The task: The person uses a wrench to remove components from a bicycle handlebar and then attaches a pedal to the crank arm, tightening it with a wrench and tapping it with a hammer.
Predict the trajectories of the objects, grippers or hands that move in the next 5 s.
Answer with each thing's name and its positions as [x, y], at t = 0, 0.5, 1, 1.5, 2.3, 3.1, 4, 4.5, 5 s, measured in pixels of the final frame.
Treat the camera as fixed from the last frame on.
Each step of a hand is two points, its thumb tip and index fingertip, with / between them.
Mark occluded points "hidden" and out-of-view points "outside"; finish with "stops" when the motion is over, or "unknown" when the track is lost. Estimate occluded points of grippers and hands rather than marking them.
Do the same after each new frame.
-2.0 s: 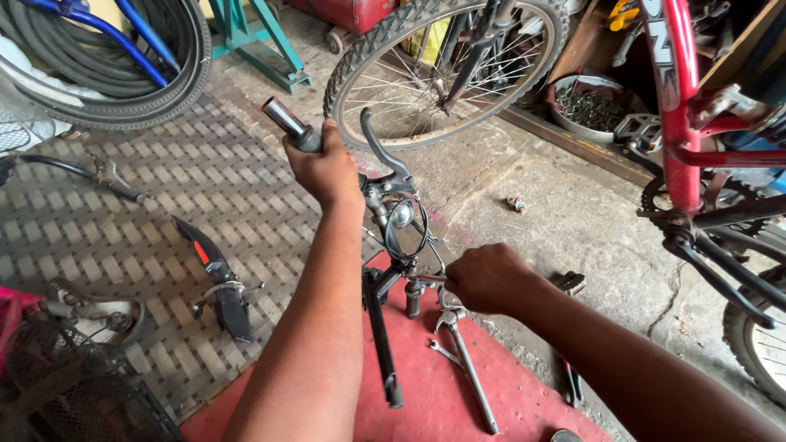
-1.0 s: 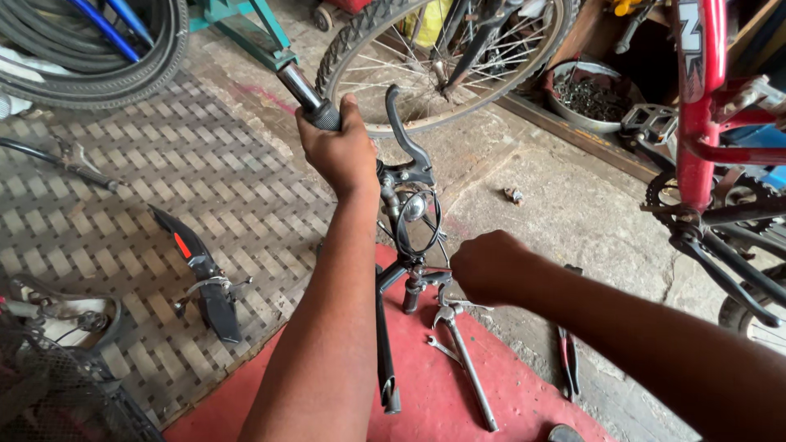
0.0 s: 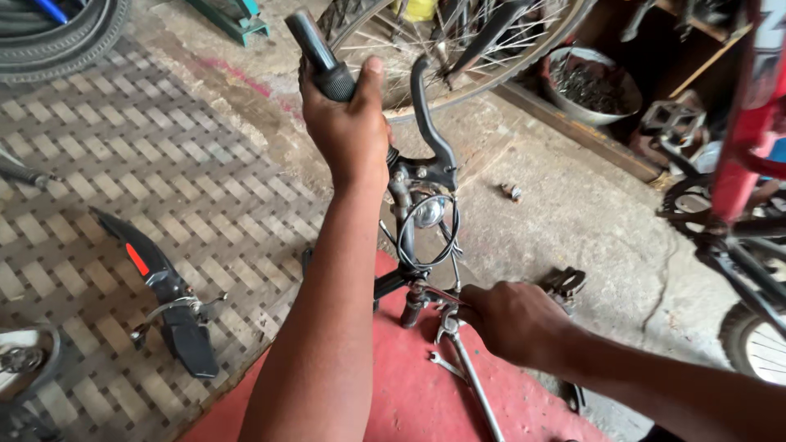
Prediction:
bicycle handlebar with stem, bell and brake levers: [409, 258] [400, 258] [431, 278] [438, 286] [432, 287] [437, 286] [376, 283] [417, 294] [421, 288]
long silver combination wrench: [447, 296] [427, 289] [486, 318] [483, 313] [479, 304] [472, 311] [419, 337] [533, 355] [497, 336]
left hand: [376, 68]/[338, 54] [328, 52]/[304, 68] [362, 77]/[315, 86] [369, 86]/[323, 97] [359, 94]/[315, 99] [403, 90]/[373, 79] [283, 105]/[261, 107] [319, 99]/[289, 95] [342, 93]/[309, 91]
right hand: [462, 313]/[476, 314] [434, 311]/[439, 309] [510, 322]/[508, 313] [492, 309]/[502, 309] [497, 304]/[510, 300] [491, 328]/[508, 326] [428, 354]/[431, 350] [509, 334]/[487, 336] [504, 327]/[497, 313]

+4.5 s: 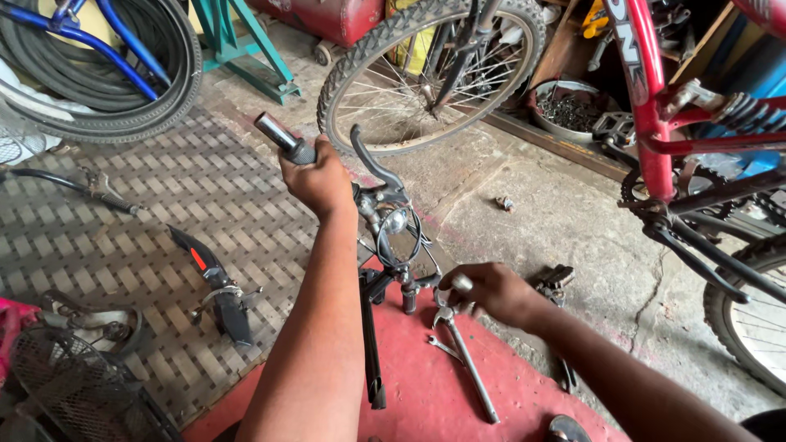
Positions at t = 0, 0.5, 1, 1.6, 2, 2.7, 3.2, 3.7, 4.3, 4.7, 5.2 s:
bicycle handlebar with stem, bell and brake levers: [391, 260] [392, 256] [393, 252] [396, 251] [388, 254] [381, 239] [376, 237] [409, 243] [471, 242] [524, 182] [591, 90]
long silver combination wrench: [459, 286] [437, 277] [442, 273] [431, 248] [428, 273] [419, 265] [401, 270] [467, 289] [502, 303] stops
left hand: [316, 133]/[299, 133] [330, 129]/[311, 130] [327, 126]/[308, 130] [329, 127]/[313, 130] [346, 120]/[326, 124] [347, 118]/[328, 112] [336, 110]/[322, 111] [349, 106]/[322, 114] [481, 119]/[454, 106] [529, 92]/[512, 112] [520, 128]/[520, 123]
right hand: [452, 281]/[441, 288] [451, 279]/[448, 271] [453, 276]/[443, 259] [455, 266]/[444, 258] [448, 287]/[462, 283] [433, 276]/[444, 274] [412, 289]/[412, 294] [472, 304]/[469, 300] [451, 261]/[445, 271] [465, 229]/[479, 228] [539, 155]/[522, 168]

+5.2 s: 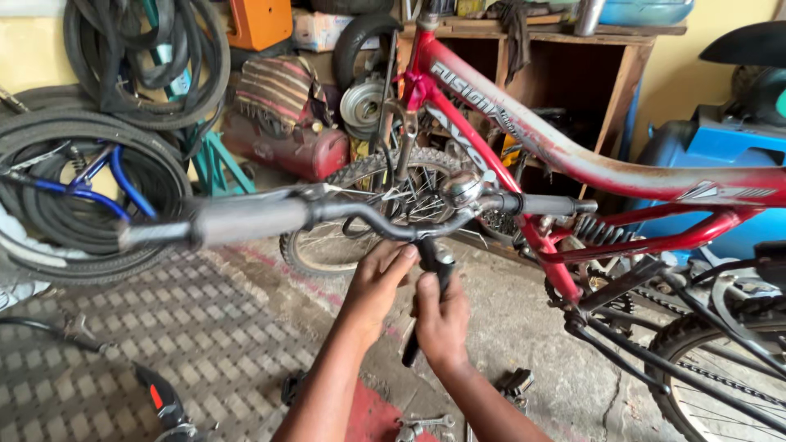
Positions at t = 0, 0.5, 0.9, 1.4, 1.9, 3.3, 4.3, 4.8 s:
bicycle handlebar with stem, bell and brake levers: [421, 235] [406, 236] [316, 246] [248, 382] [239, 410] [298, 354] stops
black plastic pedal: [325, 400] [325, 400] [325, 400] [325, 400] [325, 400] [457, 283] [647, 235] [595, 251]
left hand: [411, 252]/[417, 246] [404, 250]/[402, 222] [347, 259]/[340, 262] [269, 373]/[265, 380] [253, 387]/[256, 393] [445, 314]/[446, 261] [617, 228]/[621, 208] [564, 226]/[564, 218]
right hand: [432, 272]/[426, 282] [396, 284]/[409, 271] [332, 294]/[337, 262] [339, 363]/[342, 342] [423, 367]/[430, 359] [475, 276]/[478, 275] [642, 268]/[633, 239] [605, 273]/[603, 261]

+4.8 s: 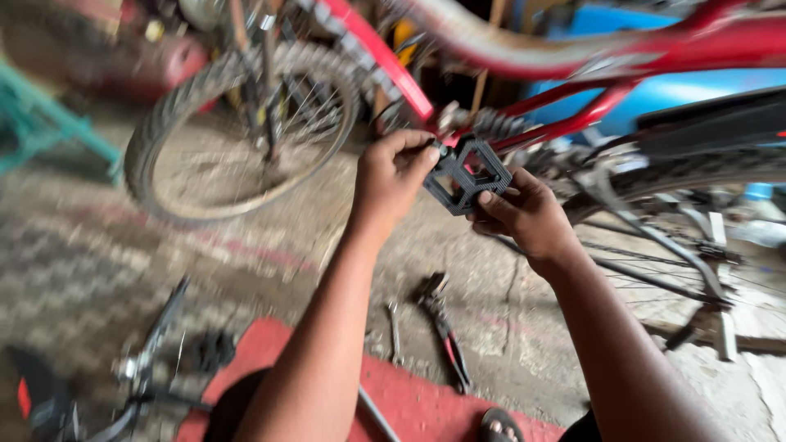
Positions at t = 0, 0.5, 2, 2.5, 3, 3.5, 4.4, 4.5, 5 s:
black plastic pedal: [467, 174] [408, 257] [392, 298] stops
black plastic pedal: [215, 350] [215, 350] [311, 230] [478, 186] [595, 192] [563, 280] [558, 301] stops
left hand: [436, 151]/[436, 141] [335, 248]/[328, 247] [329, 248]/[298, 213] [471, 215]/[464, 129] [570, 218]/[551, 128] [554, 293]/[549, 278] [555, 297]/[551, 290] stops
right hand: [482, 193]/[481, 180] [417, 265]/[421, 269] [366, 254]/[372, 237] [479, 165]/[470, 135] [568, 146]/[588, 147] [569, 264]/[561, 261] [563, 279]/[559, 282] [562, 277]/[558, 281] [565, 274]/[555, 276]

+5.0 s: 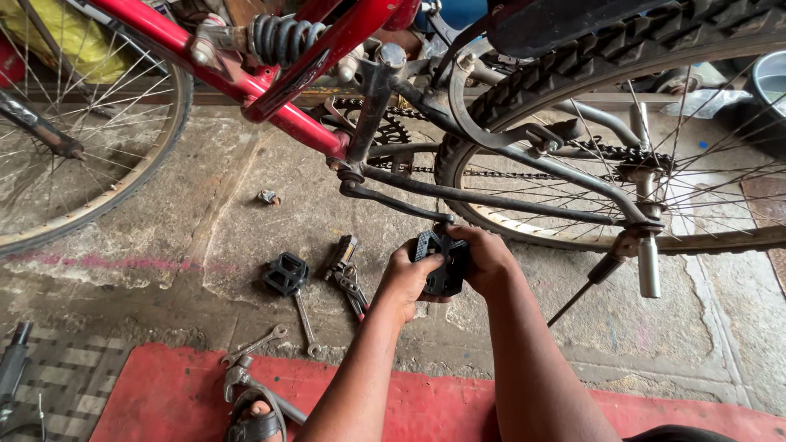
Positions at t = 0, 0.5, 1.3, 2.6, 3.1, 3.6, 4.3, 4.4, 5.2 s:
short silver open-ended wrench: [254, 345] [254, 345] [254, 345] [273, 337] [300, 247] [426, 189] [488, 232] [484, 236] [466, 233]
left hand: [441, 254]/[437, 242] [441, 255]/[436, 244] [440, 255]/[435, 247] [276, 334]/[277, 329] [317, 246]/[304, 244] [418, 173]/[403, 161] [450, 246]/[417, 221] [449, 249]/[423, 223] [440, 251]/[416, 225]
right hand: [454, 227]/[446, 229] [447, 227]/[442, 234] [448, 223]/[442, 232] [390, 306]/[395, 304] [351, 296]/[355, 281] [440, 213]/[441, 207] [503, 245]/[498, 241] [496, 245]/[491, 238] [476, 239]/[469, 236]

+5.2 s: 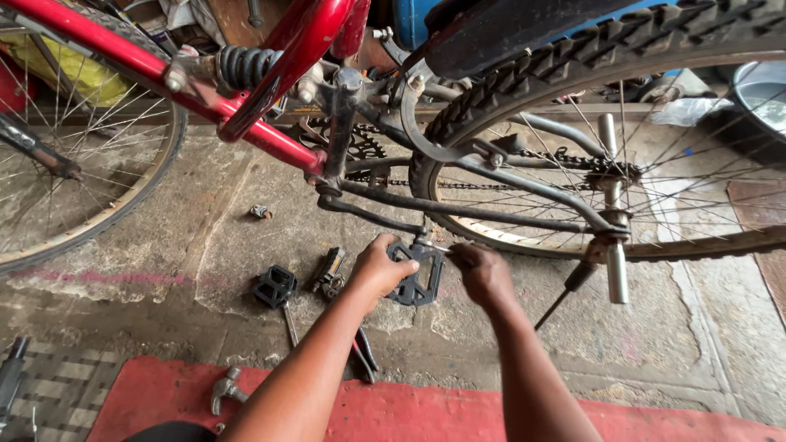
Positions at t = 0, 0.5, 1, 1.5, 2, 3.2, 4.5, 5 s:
short silver open-ended wrench: [440, 249] [438, 246] [396, 211] [425, 236] [444, 251] [386, 225] hidden [332, 234]
left hand: [415, 267]/[393, 241] [412, 250]/[398, 232] [420, 214]/[406, 185] [382, 251]/[389, 264] [378, 240]/[388, 268] [361, 222]/[370, 228] [434, 276]/[422, 261] [432, 284]/[418, 269]
right hand: [454, 255]/[448, 252] [467, 257]/[460, 247] [415, 220]/[406, 205] [424, 286]/[423, 278] [460, 271]/[461, 266] [471, 233]/[461, 238] [402, 222]/[412, 220] [370, 229]/[369, 220]

